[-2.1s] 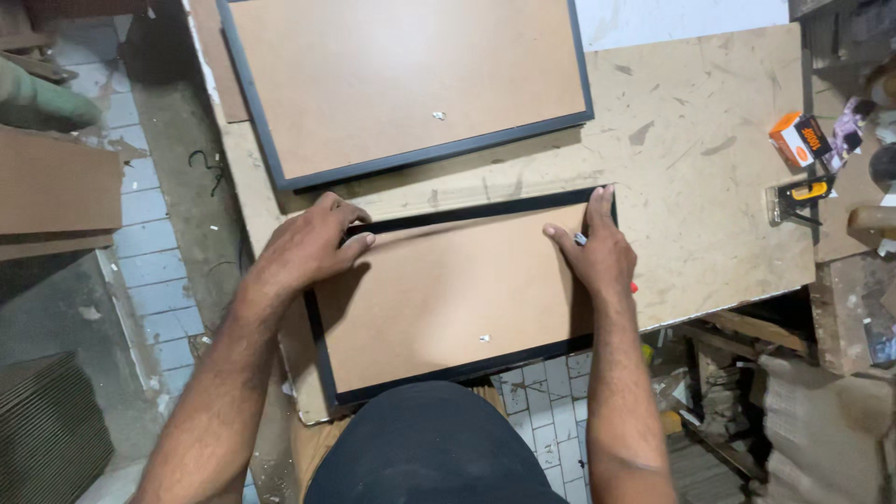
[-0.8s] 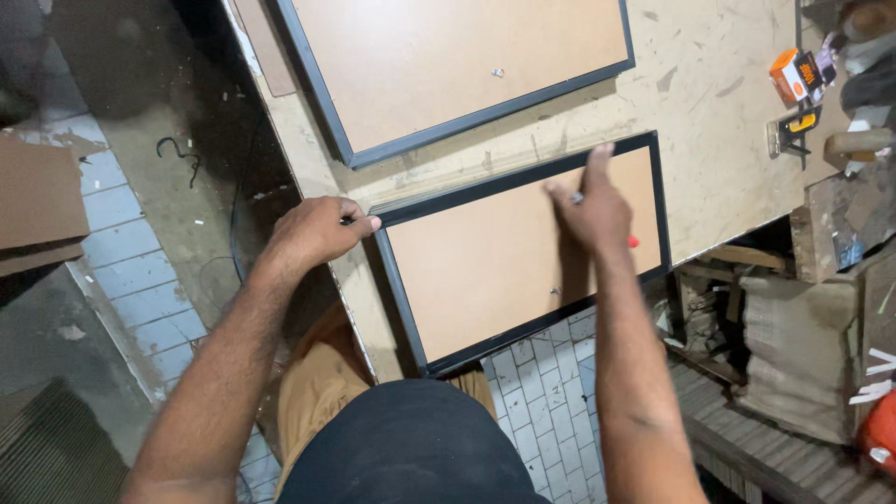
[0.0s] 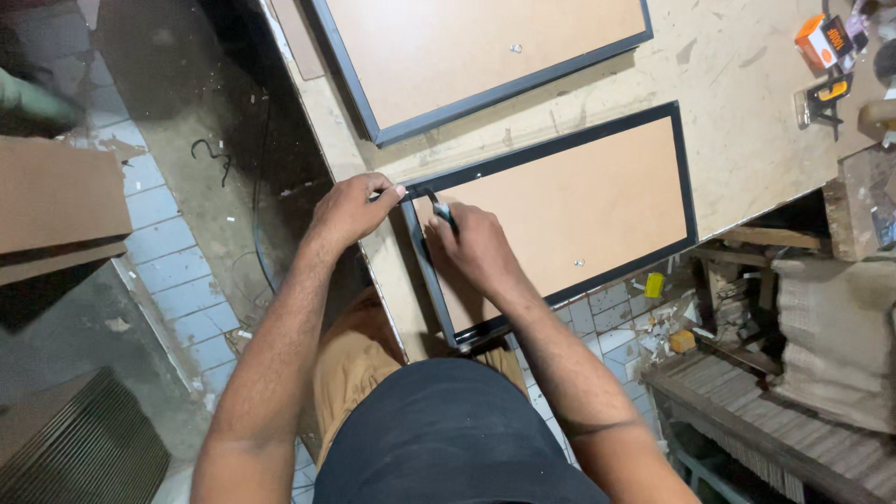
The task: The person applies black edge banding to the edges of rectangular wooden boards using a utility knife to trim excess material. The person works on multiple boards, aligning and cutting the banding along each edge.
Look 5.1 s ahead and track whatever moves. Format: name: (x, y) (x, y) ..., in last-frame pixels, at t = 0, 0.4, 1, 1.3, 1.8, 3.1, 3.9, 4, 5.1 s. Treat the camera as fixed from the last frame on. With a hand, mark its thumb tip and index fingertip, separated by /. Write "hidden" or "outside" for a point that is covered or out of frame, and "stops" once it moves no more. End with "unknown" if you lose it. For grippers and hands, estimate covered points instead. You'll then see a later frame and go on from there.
black tape roll: (375, 196) (376, 196) (397, 238) (418, 324) (462, 362) (453, 367) (453, 370) (452, 370) (400, 413)
teal and red utility knife: (444, 214) (418, 216) (438, 180) (461, 231) (469, 242) (424, 214) (471, 347) (470, 345) (683, 7)
dark-framed rectangular board: (476, 39) (476, 39) (476, 39) (476, 39) (476, 39) (476, 39) (476, 39) (476, 39) outside
left hand: (404, 191)/(393, 194) (407, 189)/(395, 195) (408, 232)/(402, 227) (432, 301)/(426, 295) (467, 349)/(453, 337) (451, 354)/(451, 349) (452, 360)/(449, 354) (452, 358)/(448, 352) (400, 414)/(390, 416)
right hand: (435, 222)/(449, 223) (416, 222)/(435, 228) (405, 202)/(447, 190) (436, 246)/(430, 242) (449, 261)/(460, 254) (411, 244)/(435, 212) (480, 353)/(483, 333) (484, 351)/(486, 333) (650, 6)/(668, 14)

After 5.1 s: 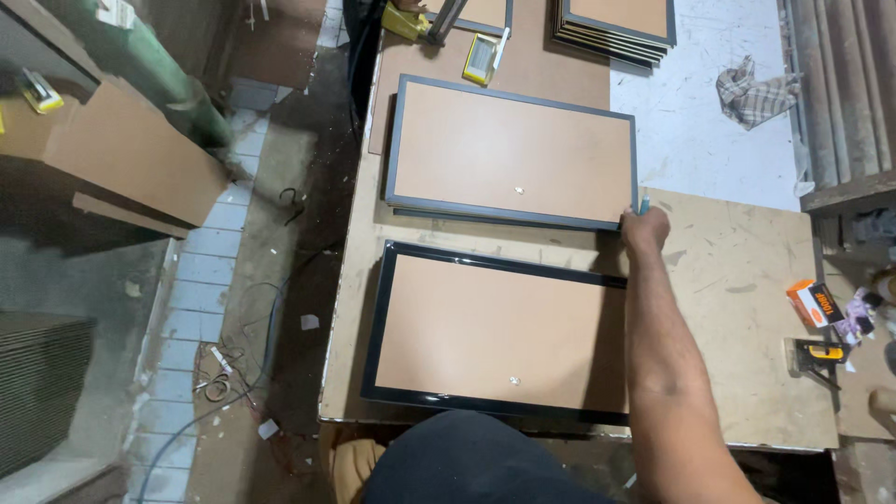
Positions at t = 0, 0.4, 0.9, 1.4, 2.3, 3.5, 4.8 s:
black tape roll: (278, 435) (249, 438) (256, 348) (355, 341) (348, 397) (364, 420) (447, 436)
teal and red utility knife: (643, 209) (605, 276) (653, 419) (680, 438) (670, 459) (698, 460) (703, 473)
dark-framed rectangular board: (512, 151) (504, 167) (446, 271) (502, 337) (509, 338) stops
left hand: (282, 453)/(272, 453) (248, 403)/(257, 392) (192, 327)/(242, 313) (377, 350)/(358, 324) (379, 413)/(343, 369) (403, 421)/(361, 394) (481, 445)/(462, 437)
right hand: (617, 199)/(633, 211) (583, 251)/(592, 246) (641, 396)/(634, 371) (653, 413)/(659, 402) (629, 432)/(655, 412) (682, 433)/(687, 421) (686, 446)/(692, 450)

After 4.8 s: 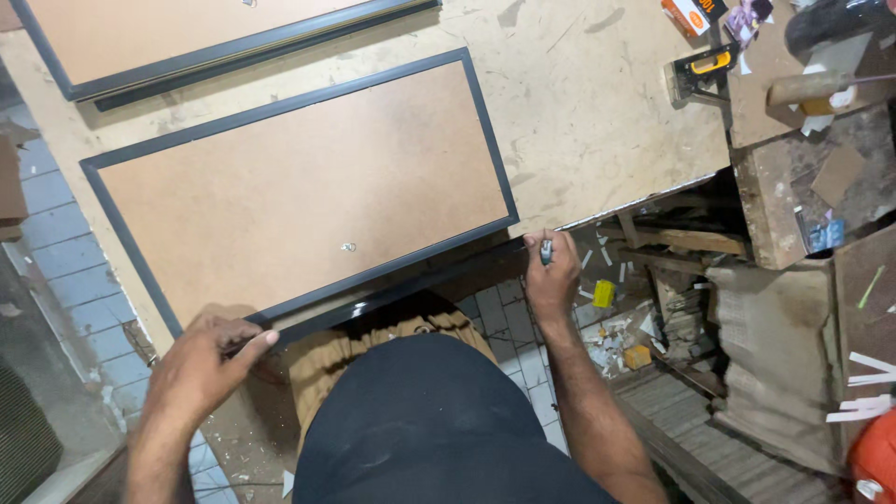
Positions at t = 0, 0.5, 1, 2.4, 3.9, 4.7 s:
black tape roll: (235, 343) (243, 313) (251, 302) (116, 362) (133, 351) (82, 324)
teal and red utility knife: (546, 253) (526, 226) (510, 240) (390, 299) (169, 370) (220, 301)
left hand: (280, 335)/(270, 332) (270, 311)/(258, 309) (271, 310)/(258, 304) (131, 363)/(146, 355) (142, 349)/(156, 342) (105, 316)/(121, 307)
right hand: (524, 233)/(533, 235) (508, 213)/(520, 217) (489, 221)/(508, 209) (386, 290)/(381, 238) (158, 381)/(185, 378) (181, 301)/(194, 287)

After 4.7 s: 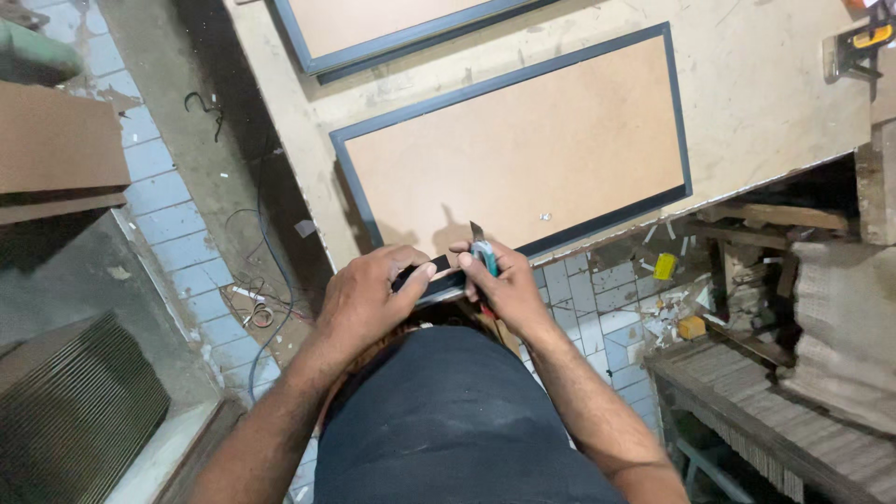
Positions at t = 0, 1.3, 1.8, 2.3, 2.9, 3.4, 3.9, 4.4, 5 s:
black tape roll: (405, 277) (399, 108) (404, 102) (318, 149) (308, 144) (306, 142) (308, 140) (307, 140) hidden
teal and red utility knife: (484, 260) (690, 34) (634, 80) (637, 76) (638, 75) (409, 182) (376, 155) (356, 161) (367, 94)
left hand: (431, 271)/(427, 264) (423, 108)/(404, 111) (420, 106)/(403, 107) (343, 147)/(333, 150) (333, 138)/(329, 146) (334, 138)/(331, 142) (333, 139)/(334, 146) (332, 136)/(333, 142) (329, 129)/(323, 131)
right hand: (457, 260)/(451, 248) (671, 25)/(685, 31) (606, 70)/(662, 23) (599, 76)/(651, 24) (594, 73)/(648, 24) (370, 189)/(415, 100) (358, 165)/(380, 168) (351, 170)/(375, 168) (339, 130)/(383, 117)

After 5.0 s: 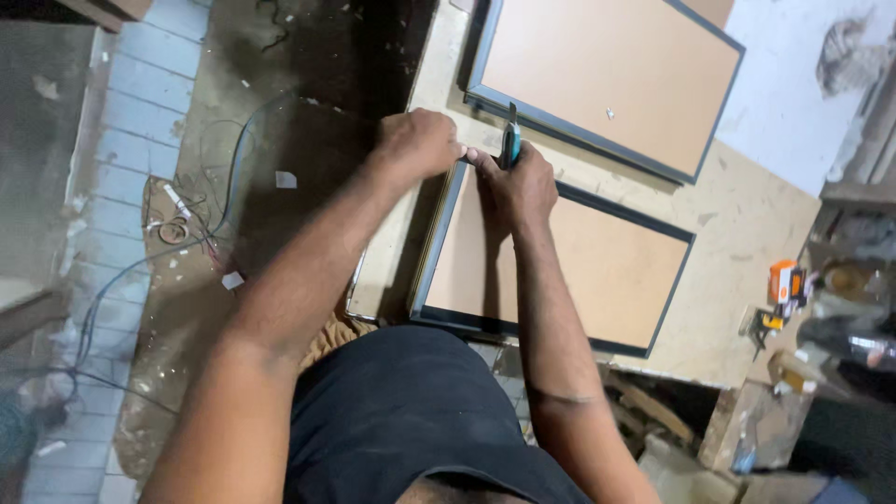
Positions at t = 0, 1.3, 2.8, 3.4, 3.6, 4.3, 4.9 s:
black tape roll: hidden (417, 351) (406, 337) (405, 342) (411, 348) (539, 492) (665, 488)
teal and red utility knife: (511, 144) (501, 161) (447, 311) (455, 324) (455, 327) (577, 473) (704, 479)
left hand: (468, 147)/(457, 144) (425, 339)/(419, 335) (415, 326)/(412, 322) (417, 326)/(412, 325) (425, 332)/(419, 331) (553, 484)/(544, 474) (681, 477)/(673, 461)
right hand: (471, 153)/(505, 167) (478, 170)/(497, 166) (441, 329)/(457, 315) (464, 338)/(478, 321) (464, 340)/(476, 325) (560, 494)/(558, 478) (696, 477)/(702, 477)

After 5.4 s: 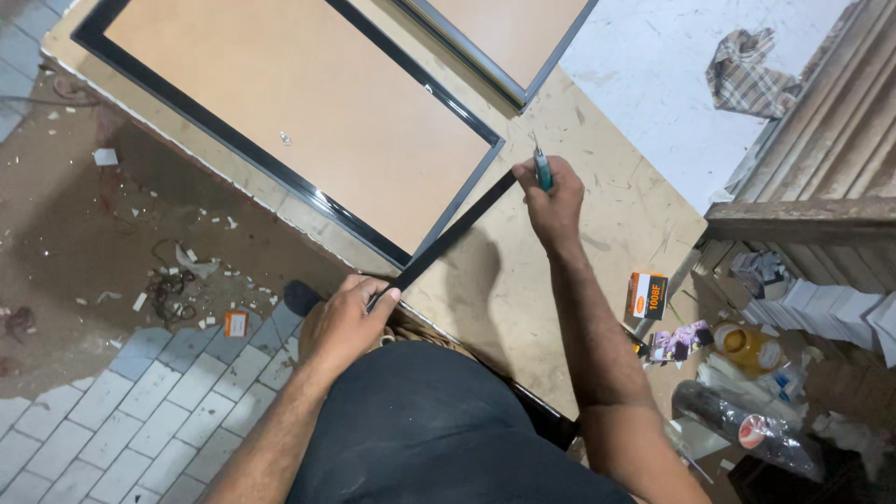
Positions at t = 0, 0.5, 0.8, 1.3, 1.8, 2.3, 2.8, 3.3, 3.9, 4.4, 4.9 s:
black tape roll: (374, 300) (386, 281) (383, 282) (377, 283) (379, 282) (375, 286) (364, 289) (224, 279) (70, 98) (43, 78) outside
teal and red utility knife: (543, 172) (514, 142) (515, 141) (519, 140) (431, 258) (422, 285) (438, 293) (547, 81) (514, 55) (482, 13) (464, 56)
dark-framed rectangular board: (504, 21) (504, 21) (504, 21) (504, 21) (504, 21) (504, 21) (504, 21) outside outside outside hidden
left hand: (395, 292)/(390, 285) (407, 270)/(401, 280) (406, 271)/(399, 281) (400, 268)/(398, 280) (401, 267)/(398, 277) (395, 271)/(396, 274) (379, 277)/(376, 275) (226, 255)/(234, 257) (66, 73)/(88, 82) (27, 30)/(60, 48) outside
right hand: (512, 167)/(520, 171) (495, 140)/(504, 143) (496, 142)/(502, 146) (495, 144)/(516, 131) (406, 265)/(433, 269) (423, 292)/(437, 286) (434, 289)/(449, 283) (526, 67)/(529, 78) (495, 7)/(505, 29) outside (458, 20)/(470, 11)

